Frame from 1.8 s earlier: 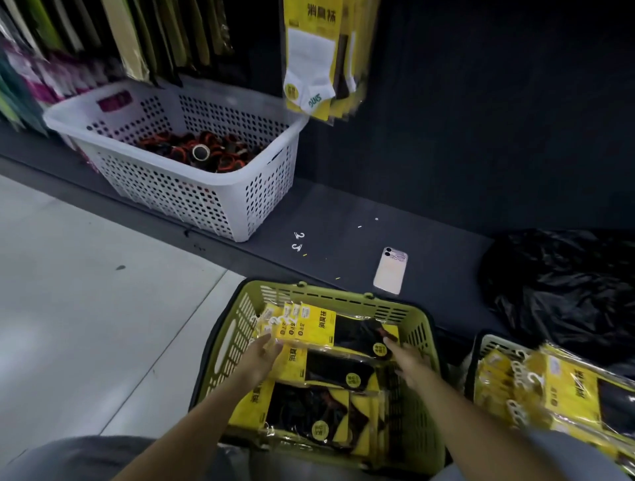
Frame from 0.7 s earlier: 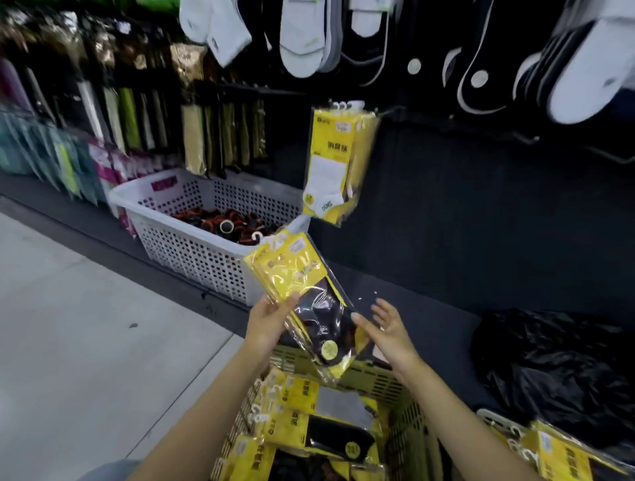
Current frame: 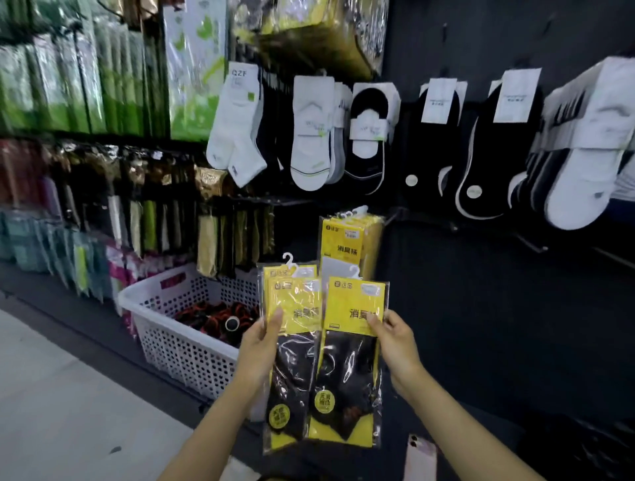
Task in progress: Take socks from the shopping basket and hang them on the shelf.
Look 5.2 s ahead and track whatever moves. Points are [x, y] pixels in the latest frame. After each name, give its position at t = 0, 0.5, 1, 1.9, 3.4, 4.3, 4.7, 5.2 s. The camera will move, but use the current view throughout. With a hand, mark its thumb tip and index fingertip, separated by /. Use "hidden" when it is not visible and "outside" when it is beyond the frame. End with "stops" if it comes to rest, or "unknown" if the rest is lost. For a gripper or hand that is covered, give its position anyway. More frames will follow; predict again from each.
black sock pack with red logo: [347, 359] [343, 285] [333, 277] [346, 295] [299, 320] [319, 441] [315, 448] [316, 455]
black sock pack with yellow card: [293, 362] [272, 303] [279, 297] [281, 305] [263, 284] [275, 335] [275, 341] [284, 343]
grey sock pack with yellow card: [288, 272] [264, 227] [272, 226] [277, 234] [274, 226] [302, 278] [308, 286] [317, 291]
left hand: [281, 307]/[284, 313] [257, 258]/[258, 271] [265, 256]/[265, 268] [268, 261]/[274, 282] [279, 271]/[278, 265] [294, 352]/[296, 335] [297, 359]/[301, 341] [305, 361]/[308, 340]
right hand: [367, 314]/[363, 315] [358, 247]/[357, 246] [349, 246]/[346, 242] [358, 260]/[358, 270] [344, 240]/[336, 226] [365, 314]/[359, 308] [361, 325]/[361, 320] [357, 326]/[357, 332]

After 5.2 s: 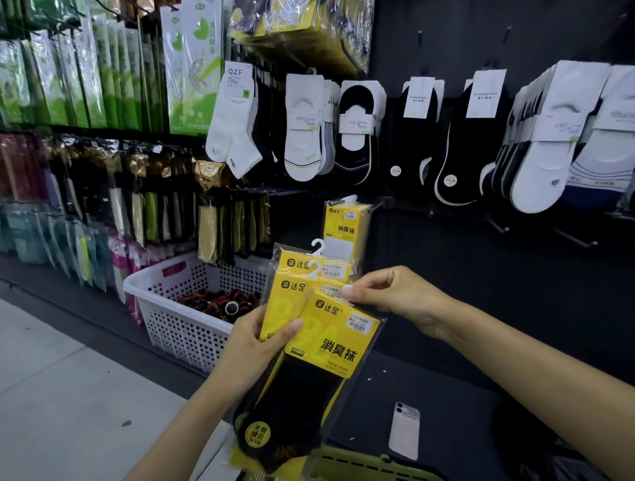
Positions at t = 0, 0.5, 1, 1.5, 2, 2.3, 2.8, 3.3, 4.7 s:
black sock pack with red logo: [306, 382] [315, 350] [342, 269] [337, 250] [338, 215] [338, 215] hidden hidden hidden
black sock pack with yellow card: [281, 307] [273, 282] [277, 280] [281, 270] [307, 287] [320, 291] [327, 264] [336, 254] hidden
grey sock pack with yellow card: [308, 265] [286, 241] [263, 216] [268, 214] [284, 232] [287, 269] [274, 277] [283, 282] [332, 260]
left hand: [298, 321]/[301, 306] [290, 283]/[293, 276] [262, 236]/[265, 241] [267, 232]/[273, 239] [300, 243]/[300, 245] [271, 237]/[275, 252] [256, 232]/[263, 252] [267, 242]/[266, 254] [314, 266]/[312, 258]
right hand: [340, 291]/[341, 297] [333, 289]/[331, 280] [356, 233]/[352, 234] [349, 230]/[353, 236] [308, 247]/[312, 243] [332, 250]/[333, 247] [339, 228]/[338, 227] [350, 244]/[349, 255] [346, 261]/[344, 266]

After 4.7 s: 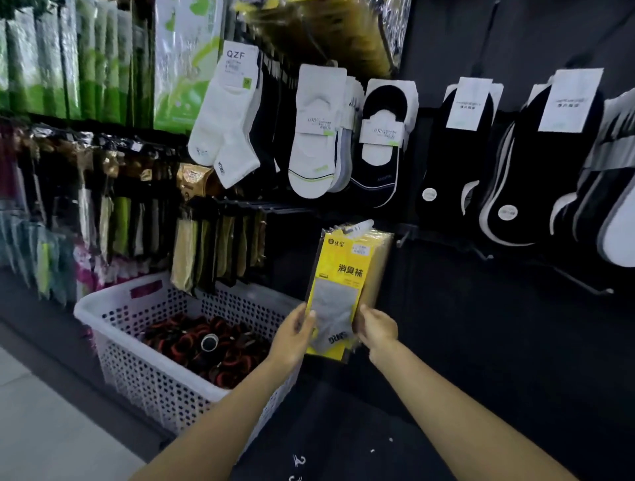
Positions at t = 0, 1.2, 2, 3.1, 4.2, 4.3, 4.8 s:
grey sock pack with yellow card: [336, 296] [337, 265] [337, 265] [337, 265] hidden hidden hidden
grey sock pack with yellow card: hidden outside outside [353, 332] [354, 252] [354, 252] hidden
black sock pack with yellow card: hidden outside outside [267, 336] [307, 354] [318, 353] [330, 316]
black sock pack with yellow card: hidden hidden hidden [222, 277] [270, 281] [269, 277] [235, 315]
left hand: [316, 311]/[313, 299] outside outside [248, 288]/[234, 328] [299, 289]/[295, 307] [279, 282]/[267, 318] [223, 269]/[226, 298]
right hand: [358, 306]/[355, 311] outside outside [376, 310]/[372, 317] [337, 304]/[341, 306] [347, 306]/[350, 307] [356, 277]/[360, 273]

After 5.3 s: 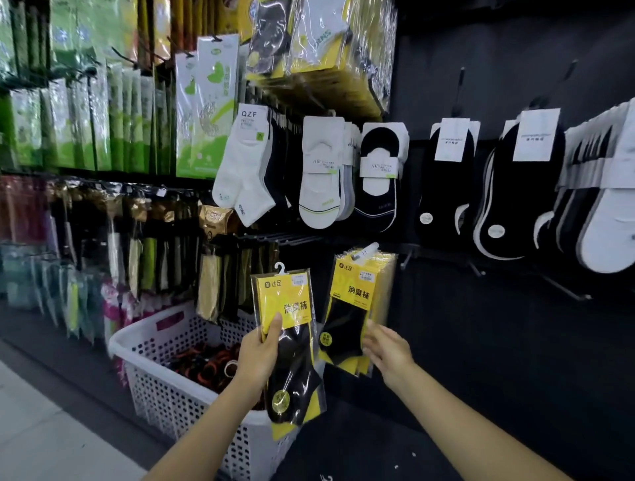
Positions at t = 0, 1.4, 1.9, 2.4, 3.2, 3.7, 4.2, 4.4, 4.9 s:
black sock pack with yellow card: [290, 352] [351, 316] [351, 316] [351, 316] [351, 316] [351, 316] [351, 316] [351, 316] hidden
black sock pack with red logo: outside outside outside outside outside outside [407, 461] [379, 405] [350, 333]
black sock pack with red logo: hidden hidden hidden hidden hidden [360, 475] [330, 408] [315, 387] [271, 332]
white sock pack with yellow card: hidden hidden outside outside outside [328, 480] [306, 368] [283, 350] [224, 303]
left hand: [279, 312]/[263, 345] [321, 401]/[311, 388] outside outside outside outside [349, 388]/[326, 401] [312, 350]/[288, 381] [249, 306]/[250, 328]
right hand: [365, 323]/[366, 328] [386, 416]/[386, 413] outside outside outside outside [381, 371]/[385, 370] [371, 347]/[373, 348] [367, 307]/[369, 308]

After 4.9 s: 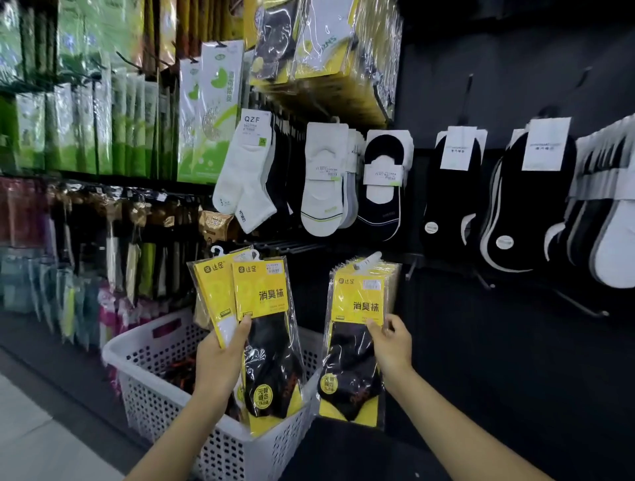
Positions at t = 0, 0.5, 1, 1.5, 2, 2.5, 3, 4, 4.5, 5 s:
black sock pack with red logo: [354, 349] [400, 275] [400, 275] [400, 275] hidden hidden hidden hidden hidden hidden
black sock pack with red logo: [269, 344] [309, 378] [326, 380] [288, 353] [283, 352] [318, 362] [352, 349] [344, 326] stops
white sock pack with yellow card: [220, 312] [267, 330] [303, 308] [358, 363] [350, 335] [364, 330] hidden hidden hidden hidden
left hand: [246, 316]/[247, 340] [289, 338]/[287, 322] [311, 341]/[313, 363] [266, 316]/[266, 318] [260, 314]/[261, 315] [303, 325]/[306, 327] [336, 323]/[326, 305] outside outside outside
right hand: [370, 318]/[371, 319] [370, 333]/[364, 336] [358, 334]/[342, 339] [373, 331]/[368, 333] [362, 311]/[360, 319] [372, 333]/[366, 340] [376, 328]/[374, 327] outside outside outside

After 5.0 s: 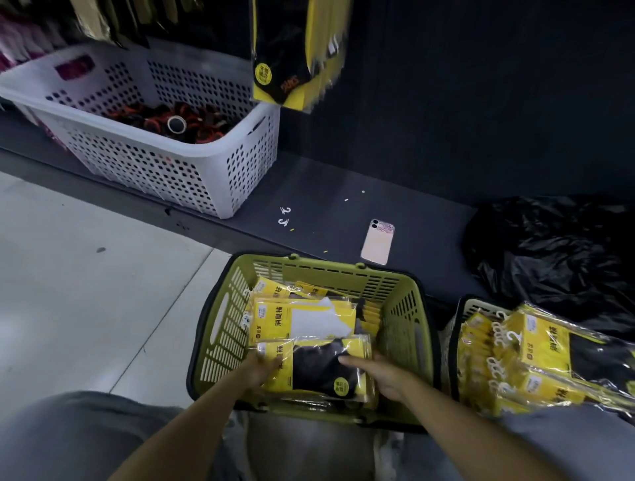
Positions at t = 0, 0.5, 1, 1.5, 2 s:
black sock pack with yellow card: [314, 367] [343, 219] [319, 109] [339, 53] [346, 38]
bunch of black sock packs: [316, 399] [306, 238] [251, 106] [240, 39] outside
left hand: [283, 355]/[275, 354] [302, 226]/[305, 232] [287, 89]/[273, 75] outside/[229, 27] outside
right hand: [338, 362]/[355, 353] [380, 237]/[370, 232] [367, 80]/[376, 68] outside outside

